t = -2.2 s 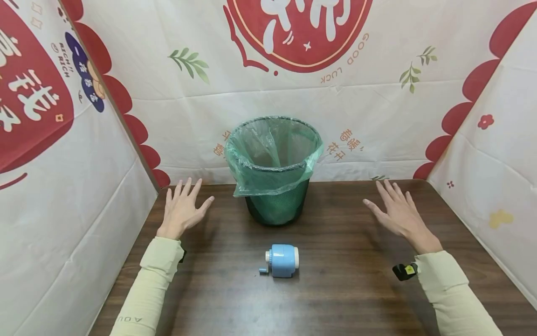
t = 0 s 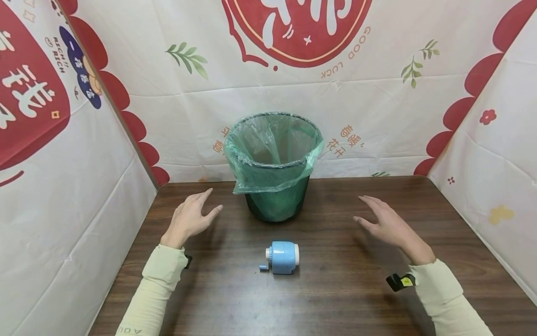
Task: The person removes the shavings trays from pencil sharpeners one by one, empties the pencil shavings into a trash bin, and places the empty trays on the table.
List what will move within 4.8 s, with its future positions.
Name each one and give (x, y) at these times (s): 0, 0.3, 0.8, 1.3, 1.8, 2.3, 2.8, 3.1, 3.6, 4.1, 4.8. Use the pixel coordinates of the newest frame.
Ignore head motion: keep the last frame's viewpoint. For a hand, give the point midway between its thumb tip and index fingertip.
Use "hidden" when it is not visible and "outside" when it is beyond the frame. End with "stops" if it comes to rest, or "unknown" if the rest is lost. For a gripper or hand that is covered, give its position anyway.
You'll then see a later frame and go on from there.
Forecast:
left hand: (225, 198) (227, 201) (232, 205) (238, 211) (243, 213) (248, 214) (254, 218) (258, 221) (267, 227) (278, 233) (292, 244)
right hand: (366, 209) (363, 211) (361, 215) (357, 221) (354, 226) (350, 229) (347, 234) (345, 235) (343, 238) stops

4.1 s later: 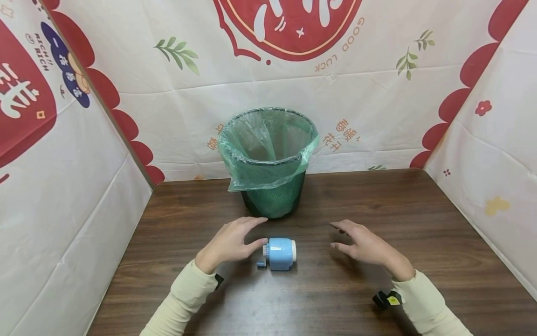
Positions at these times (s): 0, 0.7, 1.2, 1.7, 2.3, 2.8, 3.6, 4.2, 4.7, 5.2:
blue pencil sharpener: (280, 254) (280, 254) (280, 254) (281, 253) (281, 253) (282, 253) (283, 250) (285, 247) stops
left hand: (275, 230) (289, 241) (292, 246) (294, 250) (293, 252) (293, 252) (294, 249) (297, 246) stops
right hand: (339, 234) (338, 236) (337, 238) (336, 238) (336, 238) (336, 238) (334, 239) (331, 239) (326, 242) (322, 243)

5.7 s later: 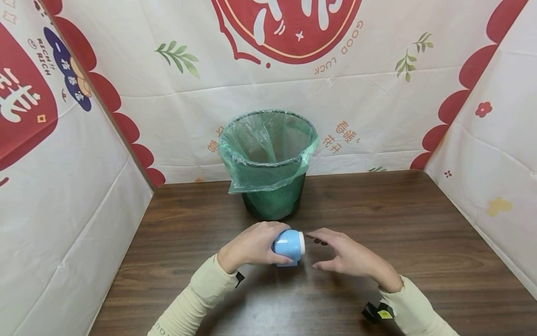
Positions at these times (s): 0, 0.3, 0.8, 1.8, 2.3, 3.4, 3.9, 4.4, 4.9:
right hand: (318, 250) (314, 252) (310, 256) (304, 253) (303, 254) (302, 256) stops

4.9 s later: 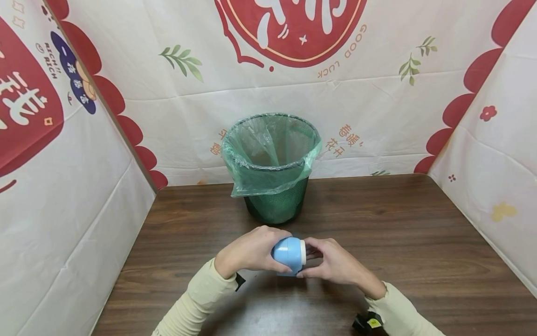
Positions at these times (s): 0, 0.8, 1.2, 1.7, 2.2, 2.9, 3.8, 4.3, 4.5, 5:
blue pencil sharpener: (289, 256) (288, 256) (285, 255) (283, 254) (281, 252) (280, 252) stops
clear shavings tray: hidden hidden (302, 262) (302, 260) (302, 258) (303, 258) (305, 256) (307, 254) (310, 253) (315, 251)
left hand: (300, 256) (300, 257) (298, 256) (296, 254) (294, 252) (293, 252) (292, 252) stops
right hand: (304, 262) (305, 263) (307, 259) (310, 258) (312, 257) (314, 257) (319, 257) (323, 256) (325, 254) (330, 252)

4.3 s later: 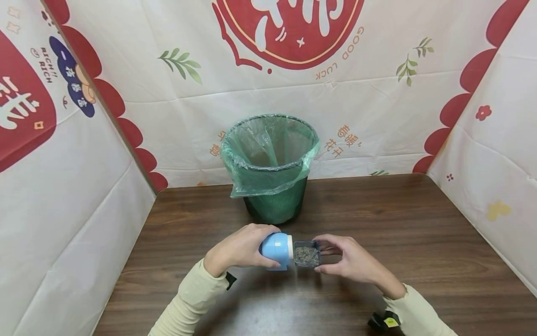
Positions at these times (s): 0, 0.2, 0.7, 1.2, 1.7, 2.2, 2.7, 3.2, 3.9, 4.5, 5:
blue pencil sharpener: (275, 250) (276, 251) (276, 254) (277, 257) (277, 258) (278, 260) (281, 264) stops
clear shavings tray: (306, 254) (309, 252) (314, 250) (318, 247) (320, 246) stops
left hand: (289, 251) (289, 251) (288, 253) (289, 256) (290, 258) (290, 260) (293, 263) (292, 264) (292, 266) (296, 265) (285, 244)
right hand: (321, 255) (324, 254) (329, 252) (334, 249) stops

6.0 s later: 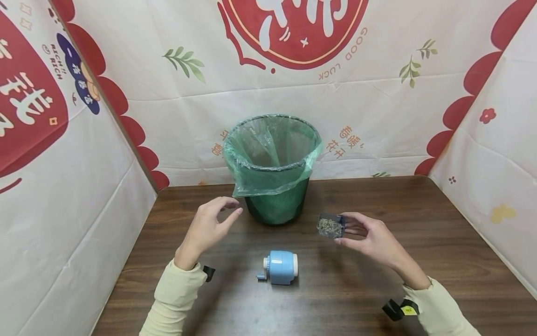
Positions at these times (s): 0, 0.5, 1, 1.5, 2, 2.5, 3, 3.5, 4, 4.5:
clear shavings tray: (331, 226) (331, 223) (334, 220) (336, 219) (338, 218) (339, 216) (341, 215) (339, 208) (345, 182) (336, 156)
left hand: (248, 208) (236, 194) (233, 175) (233, 161) (233, 151) (234, 145) (241, 147) (238, 154) (240, 150) (241, 149)
right hand: (346, 229) (346, 227) (349, 223) (351, 223) (354, 222) (355, 220) (356, 219) (356, 211) (360, 185) (352, 160)

